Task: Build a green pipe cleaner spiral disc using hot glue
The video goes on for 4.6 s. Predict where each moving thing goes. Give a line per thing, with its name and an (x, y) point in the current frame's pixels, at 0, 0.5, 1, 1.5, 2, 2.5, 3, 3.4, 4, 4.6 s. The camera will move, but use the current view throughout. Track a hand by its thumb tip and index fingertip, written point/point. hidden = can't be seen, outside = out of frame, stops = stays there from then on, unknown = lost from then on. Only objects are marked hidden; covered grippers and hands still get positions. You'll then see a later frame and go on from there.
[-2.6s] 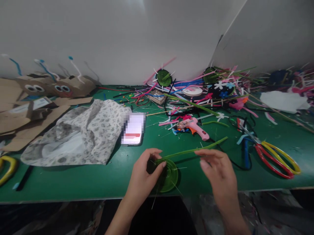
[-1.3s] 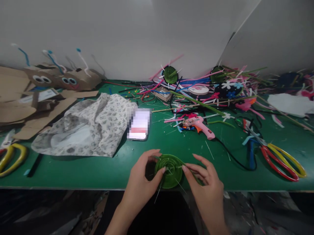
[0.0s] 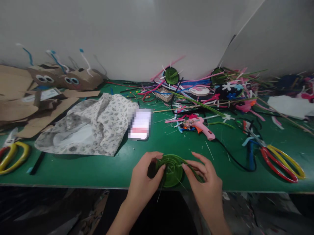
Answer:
pink hot glue gun: (199, 126) (199, 126) (199, 126) (198, 124) (236, 114) (193, 144) (190, 145) (191, 145) (202, 141) (207, 132)
right hand: (186, 165)/(191, 154) (189, 168)/(189, 153) (197, 136)/(191, 136) (195, 132)/(201, 122) (231, 117)/(242, 111) (197, 152)/(197, 145) (194, 152)/(194, 146) (195, 152)/(195, 146) (203, 153)/(212, 140) (218, 145)/(219, 140)

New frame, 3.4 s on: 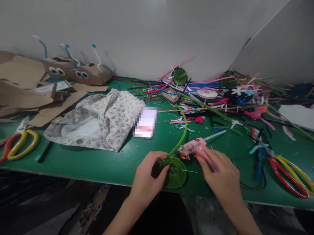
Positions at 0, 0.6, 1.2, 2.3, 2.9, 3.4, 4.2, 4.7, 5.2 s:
green pipe cleaner spiral disc: (174, 172) (174, 172) (173, 173) (174, 173) (174, 173) (174, 172) (174, 172) (180, 180) (194, 174)
pink hot glue gun: (198, 148) (210, 145) (215, 136) stops
left hand: (165, 165)/(167, 156) (165, 165)/(166, 157) (165, 165)/(166, 156) (165, 166)/(168, 159) (164, 166)/(168, 160) (165, 165)/(168, 160) (166, 167)/(167, 160) (181, 138)/(189, 143) (176, 109)/(181, 107)
right hand: (201, 155)/(201, 149) (209, 157)/(219, 144) (225, 150)/(227, 145) (185, 148)/(184, 152) (190, 159)/(187, 161) (192, 178)/(195, 162) (186, 174)/(184, 177) (194, 176)/(191, 178) (208, 170)/(205, 172)

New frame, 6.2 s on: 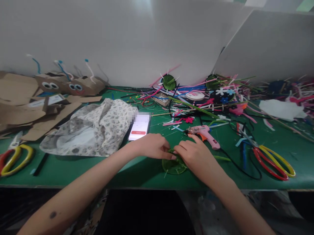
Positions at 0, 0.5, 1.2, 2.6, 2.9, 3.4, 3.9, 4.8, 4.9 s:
green pipe cleaner spiral disc: (174, 163) (174, 154) (172, 156) (169, 149) stops
pink hot glue gun: (204, 133) (204, 133) (204, 133) (196, 135) stops
left hand: (176, 159)/(164, 158) (171, 148)/(161, 154) (172, 149)/(166, 150) (166, 142)/(153, 146) stops
right hand: (180, 149)/(178, 154) (181, 149)/(186, 126) (179, 146)/(172, 128) (197, 140)/(199, 134) (197, 141)/(198, 135) stops

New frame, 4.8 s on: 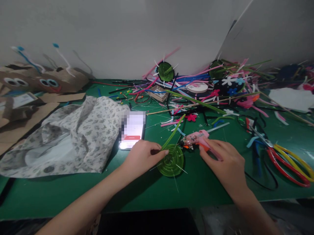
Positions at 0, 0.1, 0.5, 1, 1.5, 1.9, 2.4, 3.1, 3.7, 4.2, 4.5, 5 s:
green pipe cleaner spiral disc: (171, 161) (171, 161) (171, 161) (171, 160) (171, 161) (171, 161) (171, 161) (170, 161) (171, 161) (171, 166) stops
pink hot glue gun: (201, 140) (201, 140) (200, 140) (202, 141) (203, 141) (203, 141) (203, 142) (202, 142) (204, 141) (212, 125) (212, 129) (212, 129)
left hand: (166, 151)/(150, 157) (166, 151)/(150, 157) (166, 151)/(150, 157) (167, 151)/(150, 157) (166, 151)/(150, 158) (166, 151)/(150, 158) (166, 151)/(150, 158) (167, 151)/(150, 157) (166, 151)/(149, 157) (169, 155)/(152, 162) (170, 156)/(155, 165) (169, 155)/(152, 162)
right hand: (204, 147)/(204, 141) (203, 147)/(203, 141) (204, 147)/(203, 141) (204, 147)/(204, 142) (206, 147)/(205, 141) (206, 148)/(206, 141) (206, 149)/(206, 141) (207, 149)/(206, 142) (206, 147)/(207, 140) (213, 126)/(215, 115) (193, 135)/(186, 131) (195, 154)/(193, 154)

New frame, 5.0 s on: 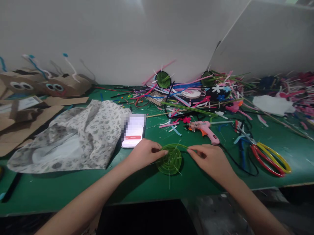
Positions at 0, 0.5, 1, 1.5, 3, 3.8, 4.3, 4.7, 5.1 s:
green pipe cleaner spiral disc: (169, 160) (170, 160) (168, 163) (169, 167) (231, 137) (183, 173) (185, 154) (174, 147) (171, 148)
left hand: (167, 151)/(152, 157) (167, 151)/(153, 158) (166, 158)/(148, 167) (167, 152)/(163, 135) (57, 60)/(61, 48) (176, 159)/(184, 122) (164, 125)/(162, 103) (171, 148)/(175, 126) (168, 144)/(171, 134)
right hand: (190, 150)/(188, 150) (185, 166)/(181, 162) (180, 163)/(178, 162) (175, 155)/(168, 155) (239, 135)/(241, 133) (182, 157)/(180, 158) (190, 144)/(189, 144) (176, 137)/(173, 139) (174, 138)/(173, 135)

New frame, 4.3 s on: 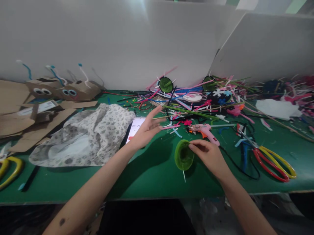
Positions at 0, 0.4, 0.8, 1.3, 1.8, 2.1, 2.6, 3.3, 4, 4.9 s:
green pipe cleaner spiral disc: (184, 155) (174, 148) (171, 149) (171, 149) (168, 147) stops
pink hot glue gun: (205, 131) (205, 131) (205, 131) (205, 131) (202, 129) (201, 130) (192, 132) stops
left hand: (164, 126)/(163, 106) (171, 148)/(175, 128) (169, 145)/(172, 136) (168, 142)/(169, 139) (164, 141)/(166, 135) stops
right hand: (189, 145)/(188, 145) (176, 138)/(173, 141) (174, 139)/(173, 136) (178, 140)/(181, 124) (199, 132)/(205, 128) (201, 133)/(204, 127) (193, 137)/(197, 131) (193, 137)/(196, 135) (192, 137)/(197, 135) (198, 129)/(204, 128)

